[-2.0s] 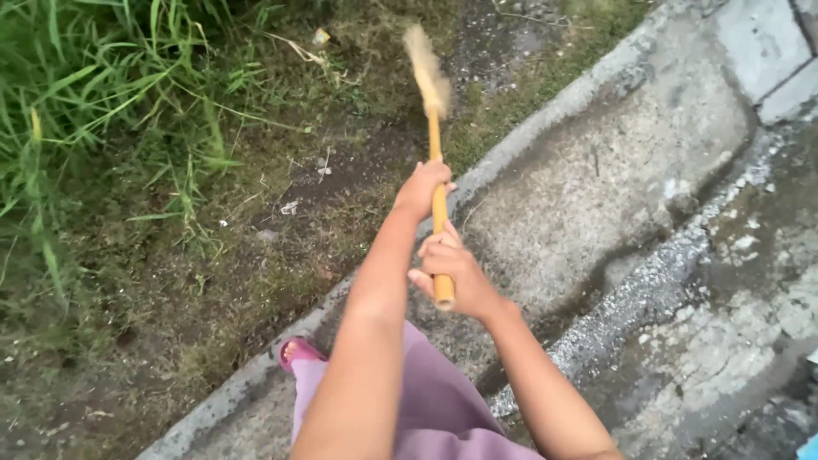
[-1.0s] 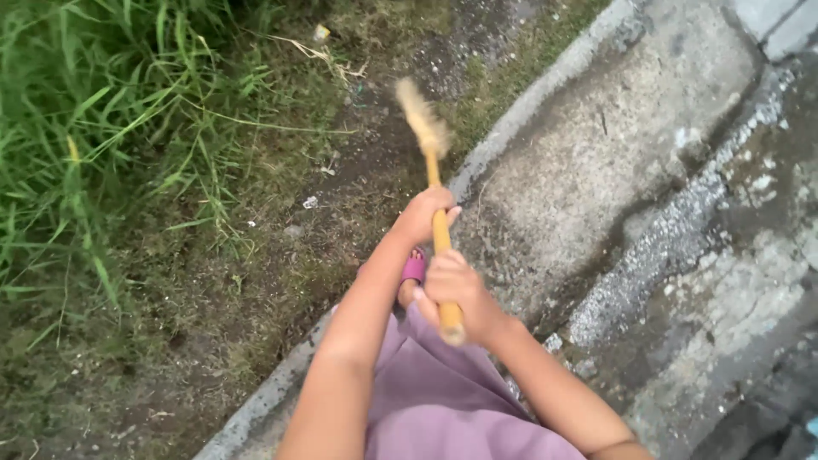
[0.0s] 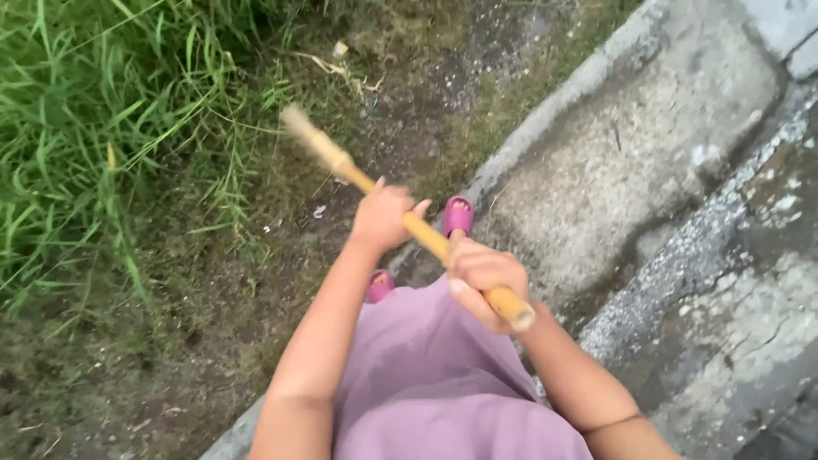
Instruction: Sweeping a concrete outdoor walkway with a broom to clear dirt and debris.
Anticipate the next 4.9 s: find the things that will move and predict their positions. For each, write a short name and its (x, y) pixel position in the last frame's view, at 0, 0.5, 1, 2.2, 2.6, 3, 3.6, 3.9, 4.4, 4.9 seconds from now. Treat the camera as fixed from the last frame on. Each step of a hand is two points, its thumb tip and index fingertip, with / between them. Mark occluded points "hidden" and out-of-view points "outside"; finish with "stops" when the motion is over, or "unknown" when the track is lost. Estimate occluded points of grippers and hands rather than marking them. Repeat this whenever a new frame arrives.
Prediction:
straw broom with bamboo handle: (390, 207) (476, 64) (404, 90) (401, 32) outside outside (401, 46) outside (433, 52) (461, 53)
left hand: (426, 207)/(407, 218) (487, 92)/(479, 92) (413, 109)/(407, 125) (418, 68)/(405, 75) outside (435, 40)/(432, 36) (411, 82)/(403, 84) (493, 7)/(485, 10) (438, 89)/(433, 83) (468, 85)/(466, 82)
right hand: (451, 277)/(469, 292) (493, 113)/(505, 119) (468, 108)/(489, 112) (476, 18)/(481, 34) outside (444, 38)/(454, 42) (475, 48)/(478, 59) (527, 38)/(546, 47) (477, 72)/(492, 80) (528, 77)/(541, 96)

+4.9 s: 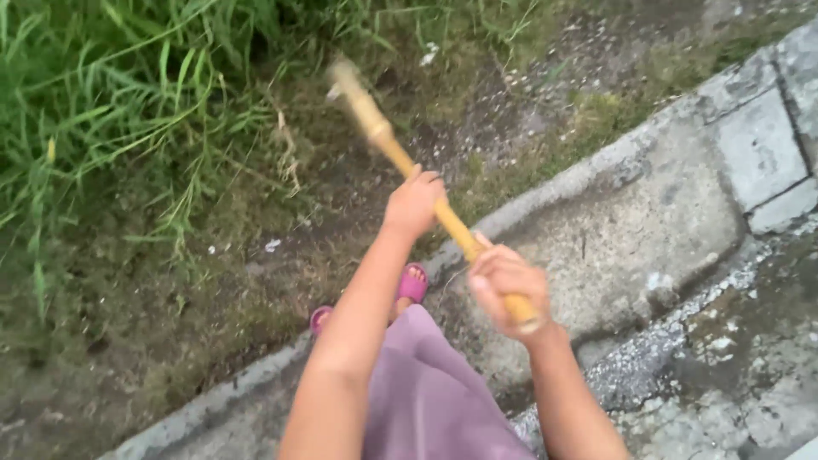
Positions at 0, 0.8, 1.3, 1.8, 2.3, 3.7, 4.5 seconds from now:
straw broom with bamboo handle: (426, 192) (198, 333) (278, 233) (218, 254) (229, 272) (195, 334) outside
left hand: (435, 204)/(434, 199) (249, 325)/(238, 320) (320, 222)/(325, 220) (265, 240)/(263, 243) (285, 246)/(277, 248) (252, 300)/(240, 307) (80, 391)/(84, 384)
right hand: (470, 271)/(479, 292) (239, 395)/(250, 410) (220, 358)/(232, 364) (188, 303)/(205, 317) (211, 333)/(221, 320) (181, 417)/(168, 420) outside

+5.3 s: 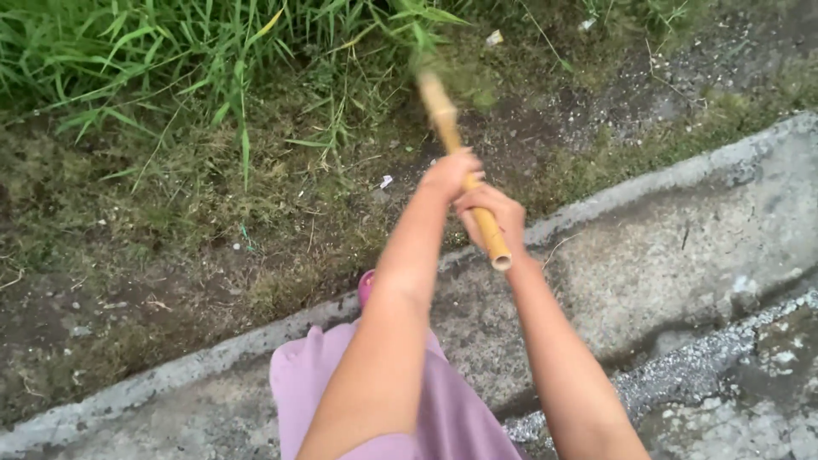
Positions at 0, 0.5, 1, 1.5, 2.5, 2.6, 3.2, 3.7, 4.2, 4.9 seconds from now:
straw broom with bamboo handle: (463, 170) (370, 200) (405, 258) (227, 280) (272, 346) (250, 346) (252, 404) (108, 363) (13, 375) (96, 326)
left hand: (476, 167)/(476, 170) (390, 209)/(385, 206) (431, 261)/(418, 261) (278, 273)/(267, 275) (314, 330)/(311, 328) (294, 332)/(287, 329) (303, 394)/(290, 388) (178, 357)/(177, 346) (92, 377)/(82, 371) (151, 327)/(150, 325)
right hand: (461, 207)/(459, 203) (395, 242)/(395, 244) (400, 304)/(398, 300) (205, 334)/(199, 335) (233, 411)/(230, 412) (213, 414)/(211, 415) outside (15, 448)/(2, 448) outside (31, 421)/(20, 416)

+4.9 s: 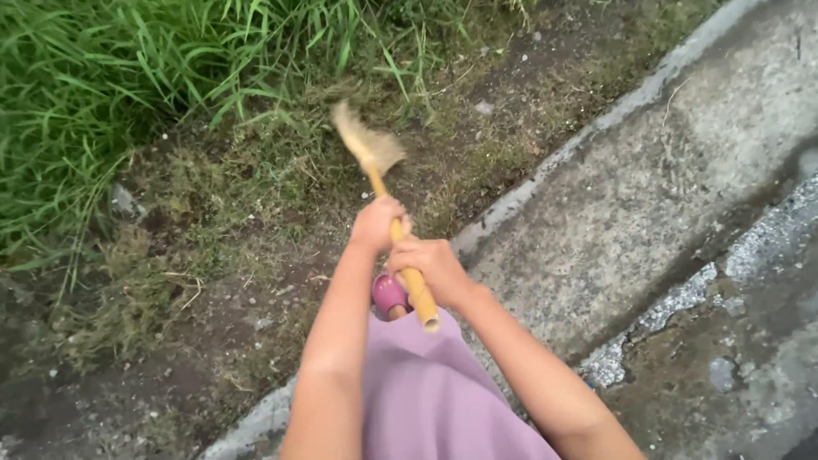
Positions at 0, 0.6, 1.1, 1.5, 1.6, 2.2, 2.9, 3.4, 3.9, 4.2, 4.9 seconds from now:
straw broom with bamboo handle: (389, 213) (523, 178) (483, 94) (430, 125) (425, 129) (493, 69) (395, 137) (382, 157) (236, 253) (268, 260) (284, 280)
left hand: (407, 226)/(403, 226) (543, 174)/(513, 179) (478, 105)/(480, 103) (437, 148)/(426, 148) (434, 151)/(422, 151) (497, 88)/(492, 85) (410, 151)/(399, 155) (401, 166)/(393, 169) (281, 251)/(274, 252) (313, 248)/(306, 256) (315, 276)/(305, 279)
right hand: (402, 279)/(395, 273) (559, 235)/(558, 234) (510, 136)/(507, 134) (470, 164)/(471, 161) (470, 163)/(473, 162) (521, 128)/(519, 124) (453, 168)/(457, 170) (408, 216)/(407, 214) (260, 309)/(260, 316) (279, 337)/(266, 341) (280, 341)/(279, 337)

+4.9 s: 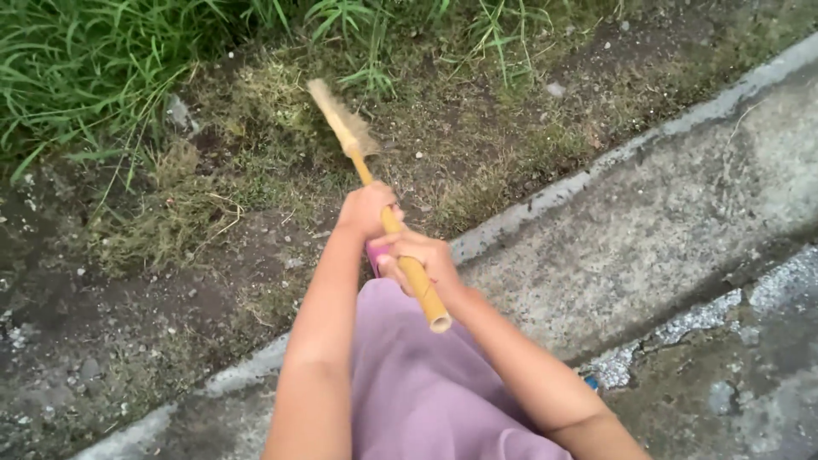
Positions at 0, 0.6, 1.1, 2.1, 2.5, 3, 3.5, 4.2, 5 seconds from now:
straw broom with bamboo handle: (381, 204) (432, 229) (365, 227) (24, 294) (84, 289) (93, 234) outside (88, 194) outside
left hand: (399, 210)/(387, 212) (450, 232)/(436, 235) (387, 241)/(378, 235) (87, 259)/(79, 273) (131, 265)/(129, 274) (163, 200)/(166, 208) (58, 262)/(56, 268) (150, 174)/(146, 179) (15, 230)/(6, 228)
right hand: (386, 258)/(386, 253) (443, 297)/(452, 305) (363, 279)/(368, 284) (25, 363)/(34, 364) (46, 319)/(50, 315) (21, 311)/(16, 307) outside (23, 234)/(20, 232) outside

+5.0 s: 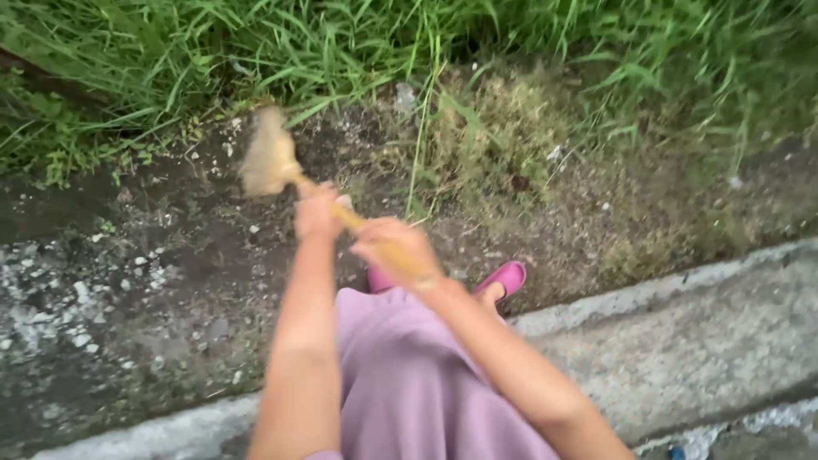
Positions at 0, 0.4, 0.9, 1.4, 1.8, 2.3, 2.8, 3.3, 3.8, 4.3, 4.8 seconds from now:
straw broom with bamboo handle: (335, 208) (492, 209) (468, 246) (521, 263) (594, 269) (581, 303) (647, 277) (730, 381) (644, 277) (637, 246) (705, 283)
left hand: (342, 200)/(330, 194) (499, 196)/(487, 201) (466, 227)/(447, 235) (514, 239)/(505, 247) (581, 249)/(562, 258) (574, 290)/(555, 293) (631, 260)/(612, 265) (696, 376)/(680, 357) (591, 271)/(584, 271) (584, 246)/(576, 239) (661, 284)/(656, 277)
right hand: (357, 254)/(363, 244) (520, 261)/(529, 256) (533, 316)/(540, 308) (563, 333)/(569, 319) (696, 387)/(678, 359) (645, 377)/(648, 377) (710, 358)/(722, 368) outside (713, 332)/(715, 334) (708, 304)/(712, 307) (725, 322)/(740, 322)

